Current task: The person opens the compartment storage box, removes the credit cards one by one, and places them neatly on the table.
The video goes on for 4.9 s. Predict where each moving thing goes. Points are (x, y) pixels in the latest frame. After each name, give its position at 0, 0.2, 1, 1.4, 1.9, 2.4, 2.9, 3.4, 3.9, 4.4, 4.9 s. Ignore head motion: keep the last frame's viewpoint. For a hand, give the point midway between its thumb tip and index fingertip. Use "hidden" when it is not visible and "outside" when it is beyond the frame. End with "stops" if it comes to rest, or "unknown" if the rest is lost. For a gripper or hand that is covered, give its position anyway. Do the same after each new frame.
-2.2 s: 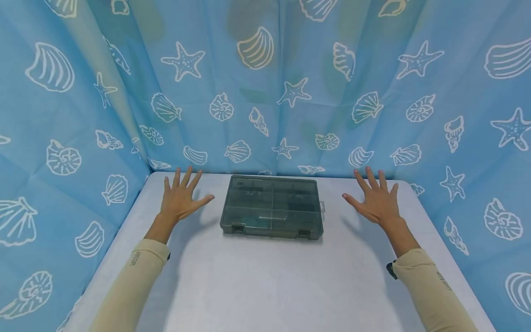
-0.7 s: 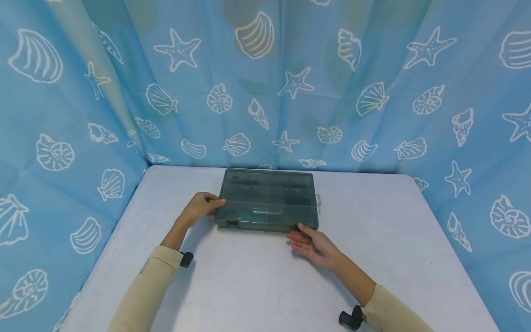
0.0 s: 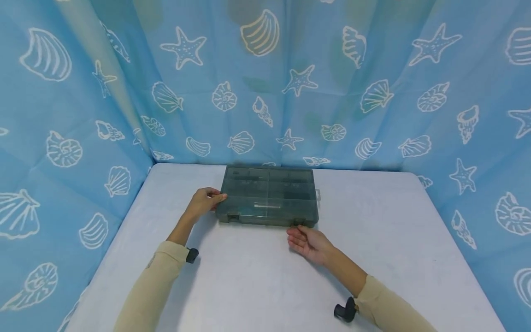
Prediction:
left hand: (229, 194) (229, 194) (229, 196) (229, 196) (229, 196) (230, 196) (229, 194) (229, 193) (227, 194) (219, 164) (225, 145)
right hand: (295, 226) (280, 225) (235, 215) (233, 215) (233, 220) (234, 224) (298, 199) (316, 204) (318, 206) (329, 170) (328, 143)

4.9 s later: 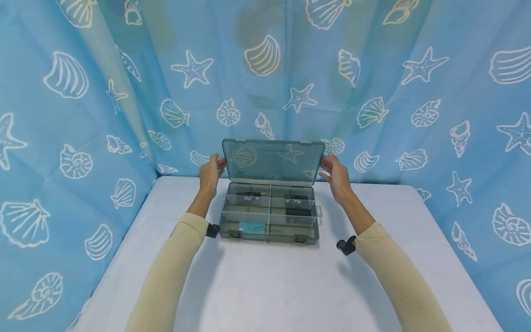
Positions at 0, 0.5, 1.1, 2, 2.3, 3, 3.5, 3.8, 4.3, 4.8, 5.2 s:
black VIP card: (297, 201) (297, 201) (297, 201) (297, 201) (285, 199) (283, 199) (283, 196) (283, 196) (283, 195) (285, 193) (300, 191)
left hand: (228, 156) (230, 153) (231, 164) (228, 200) (229, 203) (233, 205) stops
right hand: (327, 155) (324, 156) (322, 161) (295, 190) (288, 191) (297, 183) (298, 189) (294, 190) (294, 190) (299, 188) (313, 186)

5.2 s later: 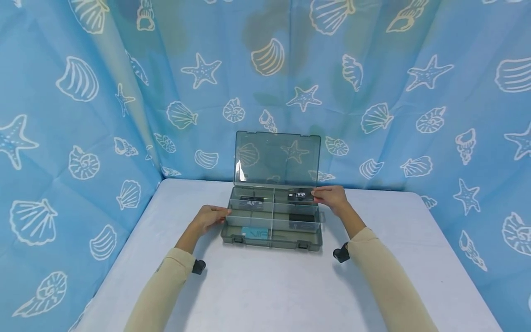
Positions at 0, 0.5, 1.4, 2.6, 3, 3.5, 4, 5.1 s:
black VIP card: (302, 195) (323, 197) (331, 206) hidden (336, 207) stops
black VIP card: (302, 221) (302, 221) (302, 221) (302, 221) (302, 221) (287, 221) (286, 220) (286, 214)
right hand: (315, 190) (337, 193) (346, 203) (311, 197) (303, 210) (293, 215) (300, 211) (298, 207)

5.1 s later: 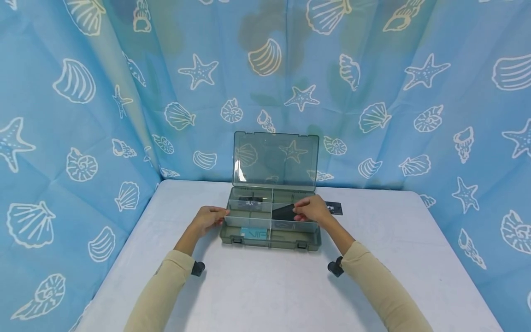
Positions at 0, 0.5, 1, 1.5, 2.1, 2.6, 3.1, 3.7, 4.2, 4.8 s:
black VIP card: (285, 214) (288, 216) (289, 214) (285, 215) (298, 209) (288, 210) (289, 206) (293, 213) (297, 214) (320, 209)
right hand: (297, 206) (300, 205) (303, 208) (299, 213) (301, 195) (295, 211) (299, 206) (305, 206) (310, 205) (335, 203)

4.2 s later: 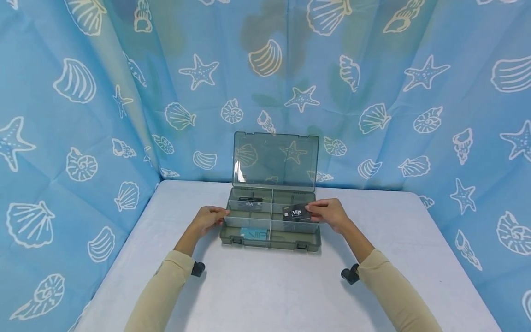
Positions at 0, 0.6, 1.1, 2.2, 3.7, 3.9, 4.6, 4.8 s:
black VIP card: (297, 214) (319, 209) (338, 214) (331, 223) (327, 222) stops
right hand: (310, 205) (334, 203) (352, 209) (342, 221) (323, 197) (296, 193) (258, 194) (258, 195)

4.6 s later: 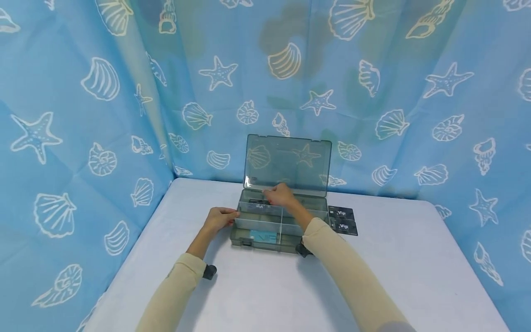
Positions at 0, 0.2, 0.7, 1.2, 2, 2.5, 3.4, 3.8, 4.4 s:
black VIP card: (260, 204) (260, 205) (256, 204) (257, 205) (255, 203) (253, 198) (284, 192) (289, 193) (304, 199)
right hand: (270, 196) (270, 197) (270, 189) (268, 191) (269, 187) (264, 195) (287, 182) (294, 190) (314, 192)

